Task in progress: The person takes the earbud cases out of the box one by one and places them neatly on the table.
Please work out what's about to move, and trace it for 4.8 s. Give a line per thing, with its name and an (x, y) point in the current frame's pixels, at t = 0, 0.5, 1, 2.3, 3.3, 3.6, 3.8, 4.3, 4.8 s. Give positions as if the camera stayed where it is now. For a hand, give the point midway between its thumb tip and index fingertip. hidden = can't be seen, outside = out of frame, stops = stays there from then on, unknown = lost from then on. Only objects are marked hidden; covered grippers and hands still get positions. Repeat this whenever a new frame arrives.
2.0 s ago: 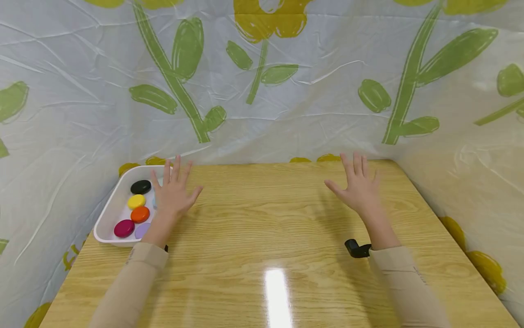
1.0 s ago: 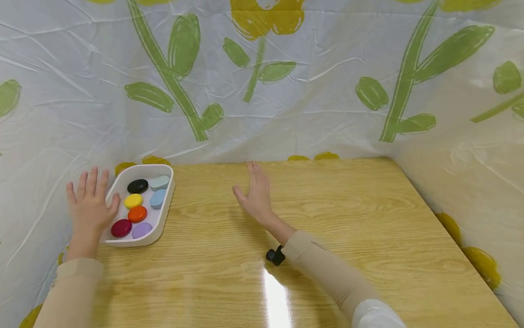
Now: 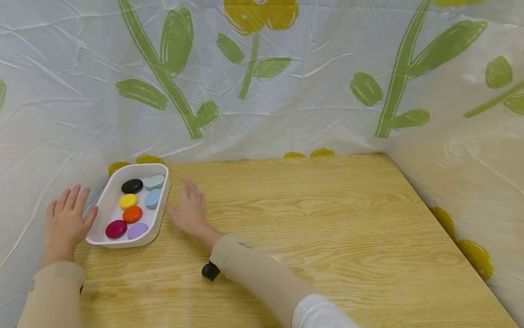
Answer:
white plastic tray: (130, 205) (130, 205) (129, 205) (149, 211) (176, 224) (186, 230) (193, 234) (204, 240) (211, 243)
orange earbud case: (133, 214) (133, 214) (132, 214) (151, 222) (177, 233) (187, 239) (193, 242) (204, 248) (210, 252)
lavender earbud case: (138, 231) (138, 231) (137, 230) (158, 239) (188, 254) (198, 261) (203, 264) (216, 271) (223, 275)
light blue earbud case: (153, 199) (153, 199) (153, 198) (172, 204) (198, 215) (207, 220) (212, 223) (223, 228) (230, 232)
magenta earbud case: (116, 229) (116, 229) (117, 229) (135, 237) (164, 251) (173, 257) (179, 261) (190, 267) (197, 271)
yellow earbud case: (129, 201) (129, 201) (128, 201) (144, 208) (169, 220) (179, 224) (184, 227) (194, 232) (201, 236)
pale mint earbud case: (155, 182) (155, 182) (155, 181) (170, 187) (194, 197) (204, 201) (209, 203) (219, 209) (225, 211)
left hand: (100, 196) (103, 200) (108, 202) (129, 209) (154, 224) unknown

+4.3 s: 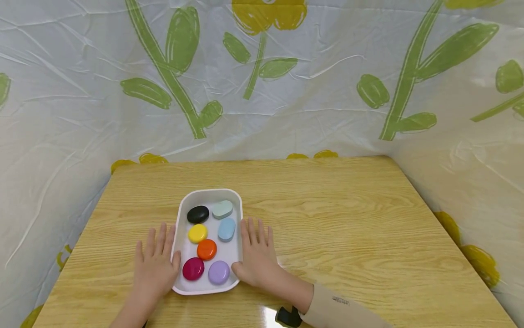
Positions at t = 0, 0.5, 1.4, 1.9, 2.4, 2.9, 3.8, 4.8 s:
orange earbud case: (207, 250) (214, 253) (212, 253) (212, 253) (211, 253) (211, 254) (253, 198) (269, 204)
right hand: (248, 241) (255, 245) (227, 240) (217, 259) (217, 259) (215, 259) (257, 200) (273, 206)

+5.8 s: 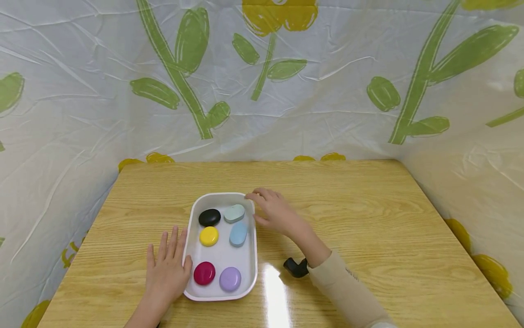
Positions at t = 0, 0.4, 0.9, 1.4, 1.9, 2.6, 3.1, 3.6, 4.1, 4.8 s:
lavender earbud case: (230, 280) (230, 280) (230, 280) (231, 282) (230, 282) (250, 224) (286, 205) (298, 205) stops
right hand: (258, 207) (239, 260) (238, 285) (238, 288) (237, 286) (254, 229) (289, 209) (301, 207) (301, 209) (286, 199)

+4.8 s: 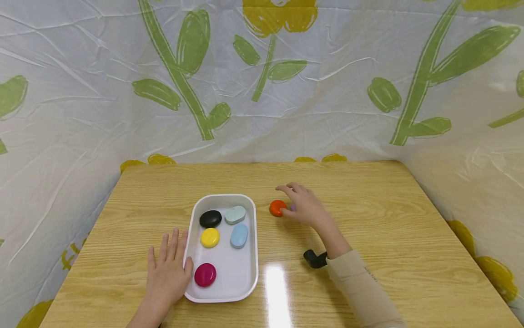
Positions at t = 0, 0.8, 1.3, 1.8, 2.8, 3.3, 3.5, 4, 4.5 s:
light blue earbud case: (239, 236) (239, 236) (237, 240) (237, 241) (279, 198) (315, 199) (319, 202) (320, 207) (324, 207)
right hand: (286, 200) (244, 237) (243, 245) (243, 244) (282, 202) (318, 200) (323, 203) (324, 208) (319, 199)

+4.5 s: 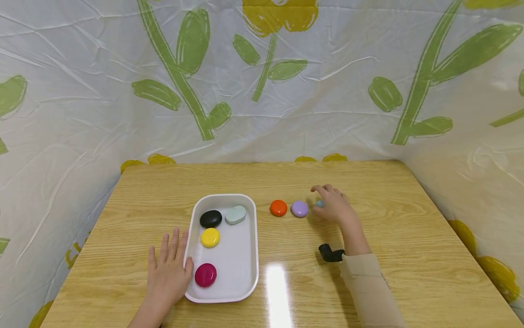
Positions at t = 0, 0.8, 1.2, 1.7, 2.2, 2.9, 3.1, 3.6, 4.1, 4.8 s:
magenta earbud case: (206, 275) (206, 275) (206, 275) (205, 275) (212, 274) (245, 224) (261, 218) (277, 227) stops
right hand: (320, 199) (241, 235) (225, 264) (216, 281) (218, 282) (248, 230) (263, 222) (280, 228) (282, 232) (270, 218)

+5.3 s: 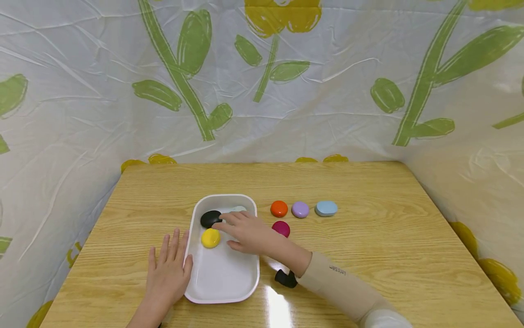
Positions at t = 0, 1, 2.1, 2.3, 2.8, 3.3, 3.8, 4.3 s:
yellow earbud case: (210, 238) (208, 237) (249, 220) (272, 217) (300, 226) (304, 232) (306, 228) (306, 228)
right hand: (229, 235) (214, 248) (254, 226) (274, 222) (303, 229) (307, 233) (302, 224) (259, 213)

